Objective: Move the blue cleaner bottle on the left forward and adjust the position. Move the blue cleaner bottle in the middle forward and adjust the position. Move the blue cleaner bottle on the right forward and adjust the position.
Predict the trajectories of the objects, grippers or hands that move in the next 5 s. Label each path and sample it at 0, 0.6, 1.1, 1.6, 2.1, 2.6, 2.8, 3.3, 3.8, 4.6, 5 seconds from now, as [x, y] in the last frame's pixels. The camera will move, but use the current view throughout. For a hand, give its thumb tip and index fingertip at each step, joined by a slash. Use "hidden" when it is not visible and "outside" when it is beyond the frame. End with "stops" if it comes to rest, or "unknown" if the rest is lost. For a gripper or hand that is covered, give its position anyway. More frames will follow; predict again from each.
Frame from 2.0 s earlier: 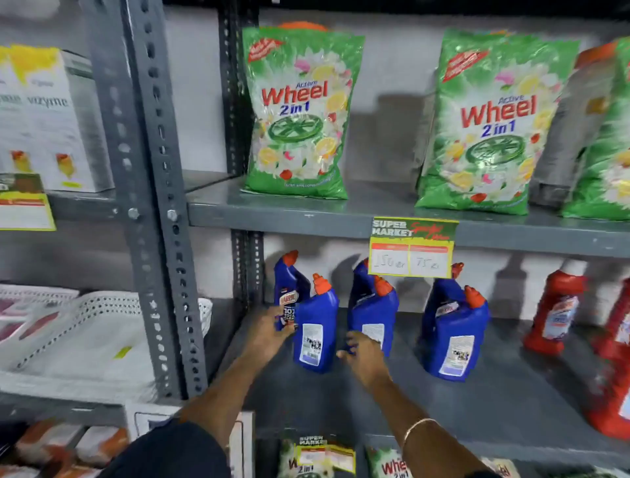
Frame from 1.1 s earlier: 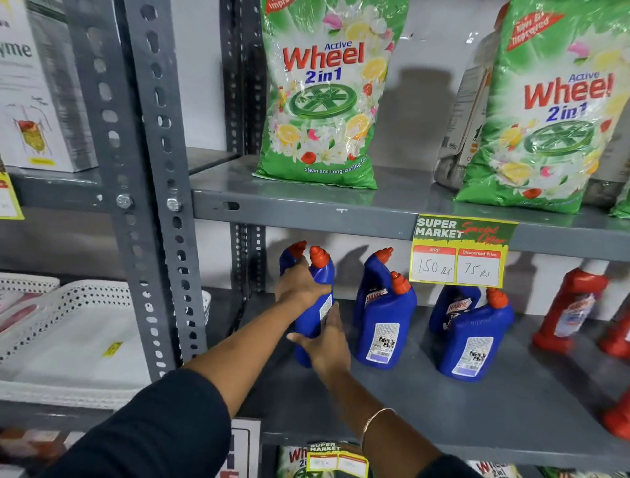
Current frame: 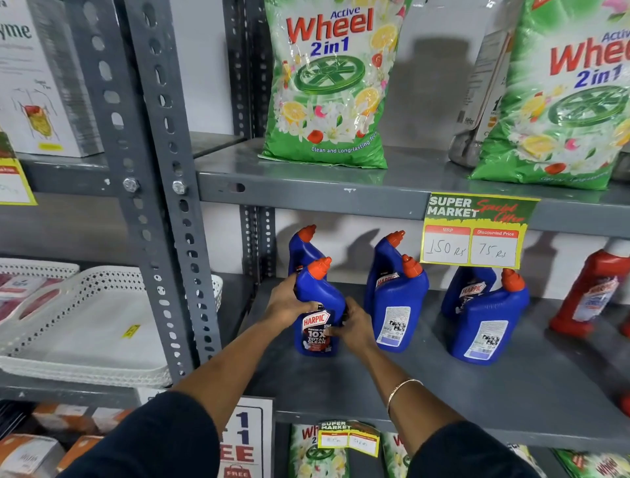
blue Harpic cleaner bottle: [399, 306] [399, 306] [400, 312] [421, 308] [424, 315] [415, 312] stops
blue Harpic cleaner bottle: [489, 320] [489, 320] [489, 320] [489, 320] [489, 320] [489, 320] [489, 320] [492, 323] [509, 326] [488, 323] [488, 326]
left hand: [319, 309]/[313, 282] [388, 294]/[384, 272] [402, 307]/[392, 292] [426, 289]/[412, 277] [428, 305]/[416, 279] [439, 305]/[412, 266] [494, 309]/[475, 280] [507, 322]/[486, 301] [533, 288]/[496, 276] [506, 326]/[478, 302] [489, 339]/[477, 328]
right hand: [325, 335]/[334, 308] [411, 323]/[427, 310] [411, 325]/[411, 315] [412, 329]/[415, 307] [428, 341]/[429, 314] [445, 344]/[450, 323] [508, 342]/[512, 335] [498, 346]/[493, 327] [491, 343]/[496, 318] [492, 357]/[488, 318] [499, 354]/[494, 332]

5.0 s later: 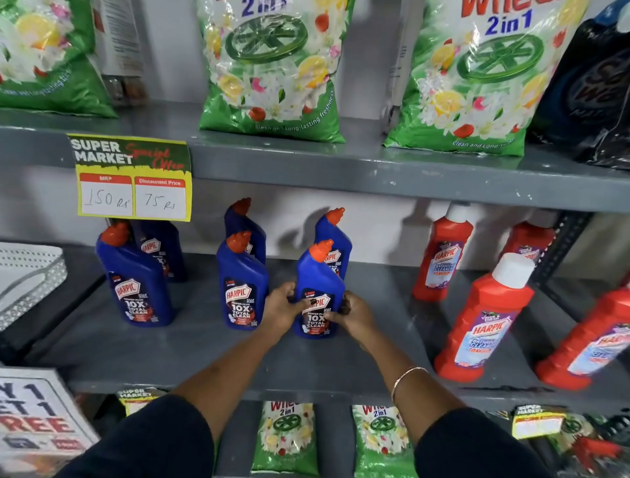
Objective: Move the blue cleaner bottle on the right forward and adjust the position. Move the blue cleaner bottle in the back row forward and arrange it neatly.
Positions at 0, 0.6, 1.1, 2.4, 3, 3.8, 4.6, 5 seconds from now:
blue Harpic cleaner bottle: [136, 279] [136, 279] [136, 279] [136, 279] [138, 279] [97, 309] [84, 309] [84, 309]
blue Harpic cleaner bottle: [242, 283] [242, 283] [245, 284] [248, 315] [248, 315] [248, 315] [248, 315] [232, 315]
blue Harpic cleaner bottle: [319, 292] [327, 317] stops
left hand: [308, 304]/[303, 293] [322, 334]/[309, 314] [230, 291]/[220, 283] [205, 315]/[194, 303] [124, 291]/[132, 296] [84, 326]/[90, 314] [192, 347]/[189, 307] [220, 328]/[220, 311]
right hand: [324, 319]/[330, 298] [335, 343]/[350, 323] [247, 322]/[259, 309] [226, 372]/[244, 341] [128, 300]/[163, 293] [101, 335]/[125, 317] [251, 358]/[278, 343] [226, 345]/[258, 327]

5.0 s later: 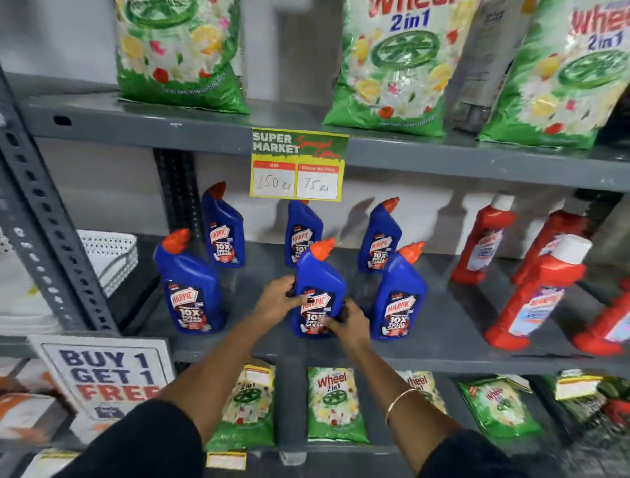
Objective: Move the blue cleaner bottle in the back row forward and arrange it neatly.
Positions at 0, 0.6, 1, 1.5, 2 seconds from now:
blue Harpic cleaner bottle: [318, 292] [302, 291] stops
left hand: [310, 303]/[303, 289] [296, 305]/[285, 276] [384, 315]/[376, 282] [398, 301]/[394, 290] [370, 295]/[344, 257]
right hand: [314, 318]/[332, 305] [312, 331]/[327, 307] [412, 329]/[425, 310] [407, 325]/[412, 304] [411, 327]/[410, 304]

